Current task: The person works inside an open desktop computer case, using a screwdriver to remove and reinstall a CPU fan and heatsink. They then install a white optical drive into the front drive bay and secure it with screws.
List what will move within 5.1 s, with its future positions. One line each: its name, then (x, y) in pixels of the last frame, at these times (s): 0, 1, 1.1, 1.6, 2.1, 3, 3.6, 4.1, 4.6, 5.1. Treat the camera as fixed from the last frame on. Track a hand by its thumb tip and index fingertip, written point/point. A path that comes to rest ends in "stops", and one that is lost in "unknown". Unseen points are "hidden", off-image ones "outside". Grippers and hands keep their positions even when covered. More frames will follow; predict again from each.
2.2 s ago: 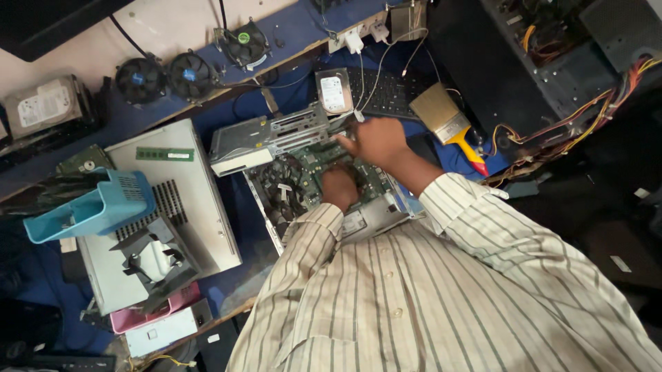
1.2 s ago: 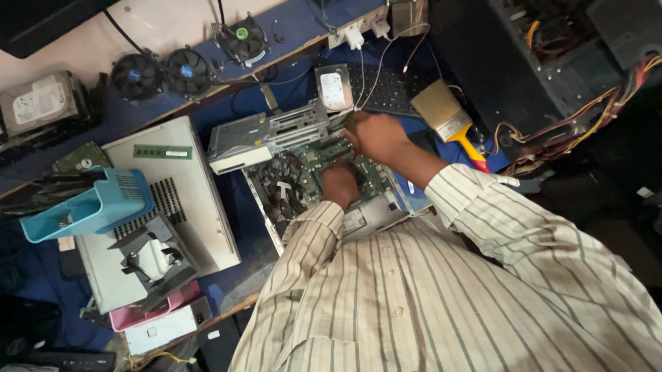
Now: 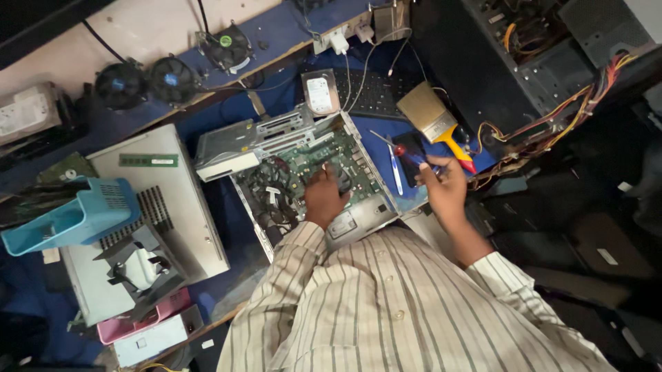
red and blue screwdriver: (401, 152) (383, 175) stops
left hand: (350, 196)/(326, 165) (344, 207)/(326, 175) (345, 206)/(327, 174) (342, 197)/(329, 175) (345, 194)/(327, 172) (344, 204)/(326, 177) (347, 208)/(325, 179) (351, 211)/(329, 181) (343, 216)/(321, 190) (305, 243)/(288, 221)
right hand: (422, 167)/(428, 161) (389, 193)/(399, 180) (388, 192)/(398, 177) (389, 184)/(398, 180) (354, 194)/(347, 175) (348, 203)/(342, 177) (349, 206)/(345, 183) (354, 207)/(348, 187) stops

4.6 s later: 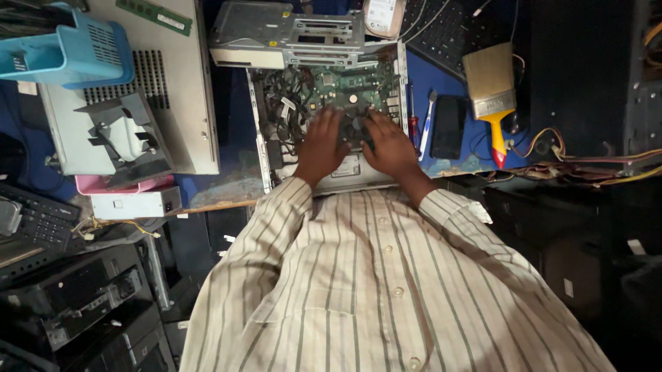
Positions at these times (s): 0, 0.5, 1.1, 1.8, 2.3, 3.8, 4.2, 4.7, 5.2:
left hand: (348, 148)/(338, 110) (298, 159)/(289, 129) (301, 154)/(296, 128) (301, 157)/(293, 127) (301, 157)/(294, 128) stops

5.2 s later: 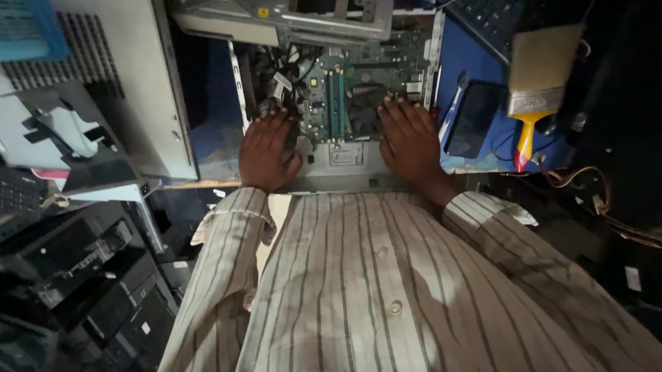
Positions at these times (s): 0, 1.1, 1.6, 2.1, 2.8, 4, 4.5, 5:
left hand: (297, 154)/(290, 119) (297, 155)/(290, 124) (297, 156)/(288, 127) (299, 158)/(289, 130) (296, 158)/(289, 134) (296, 156)/(293, 137) stops
right hand: (385, 138)/(382, 109) (378, 146)/(379, 109) (375, 146)/(380, 109) (385, 148)/(388, 143) (365, 162)/(381, 121) (377, 151)/(388, 153) (374, 152)/(382, 141) (361, 157)/(376, 121)

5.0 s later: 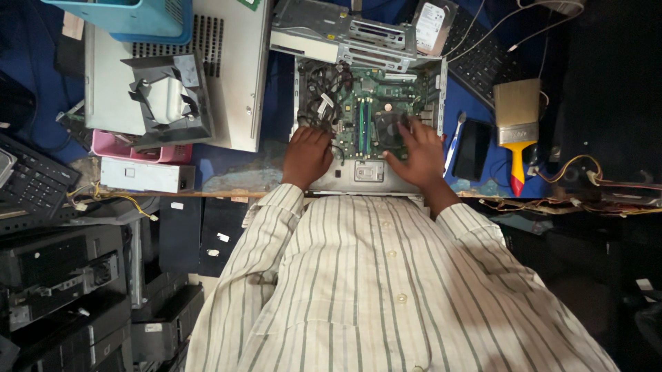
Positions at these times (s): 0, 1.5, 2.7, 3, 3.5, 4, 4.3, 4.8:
left hand: (328, 149)/(329, 135) (329, 150)/(329, 139) (326, 174)/(328, 160) (323, 171)/(326, 157) (292, 157)/(296, 135) (322, 164)/(308, 137) (313, 152)/(303, 125) (311, 146)/(303, 120)
right hand: (386, 154)/(400, 125) (398, 147)/(405, 147) (435, 154)/(449, 145) (432, 159)/(442, 155) (402, 174)/(416, 171) (396, 176)/(412, 160) (383, 180)/(387, 173) (380, 181)/(382, 173)

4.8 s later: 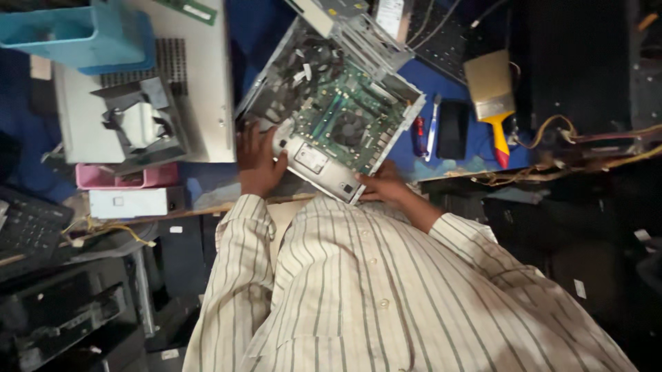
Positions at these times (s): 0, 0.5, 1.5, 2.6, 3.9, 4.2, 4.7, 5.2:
open desktop computer case: (333, 101) (331, 97) (307, 100) stops
silver power supply with yellow wires: (136, 203) (136, 203) (136, 203) (117, 210) (283, 223) (285, 224) (295, 228) (292, 174)
left hand: (285, 152)/(272, 126) (306, 169)/(274, 151) (268, 182)/(251, 176) (140, 200)/(123, 212) (301, 261)/(298, 221) (293, 259)/(295, 219) (215, 215)/(237, 191) (251, 122)/(248, 108)
right hand: (357, 177)/(359, 169) (361, 175)/(367, 171) (371, 187)/(372, 189) (349, 200)/(354, 200) (339, 253)/(312, 211) (333, 253)/(312, 203) (340, 244)/(314, 205) (315, 207)/(314, 165)

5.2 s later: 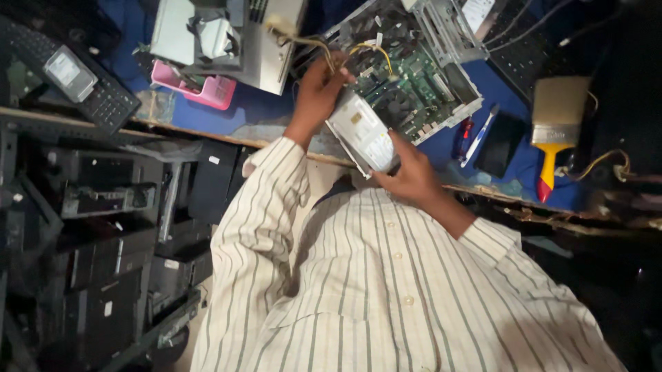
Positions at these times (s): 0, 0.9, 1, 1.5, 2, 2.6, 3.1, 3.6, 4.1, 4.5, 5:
silver power supply with yellow wires: (363, 132) (352, 118) (353, 119) (357, 127) (359, 125) (361, 130) (362, 131) (366, 127) stops
left hand: (342, 69)/(344, 55) (352, 82)/(349, 81) (352, 83)/(350, 79) (355, 83)/(347, 64) (351, 79)/(349, 63) (353, 83)/(356, 62) (361, 97)/(361, 68) (363, 90)/(363, 65) (365, 90)/(353, 91) (367, 93)/(354, 98) (363, 96)/(351, 100)
right hand: (373, 173)/(388, 131) (366, 156)/(370, 128) (366, 157)/(367, 125) (378, 132)/(376, 124) (361, 128)/(373, 119) (353, 110)/(369, 120) (402, 125)/(404, 122) (373, 180)/(372, 180) (381, 172)/(384, 164) (388, 167)/(387, 164) (392, 168)/(392, 166)

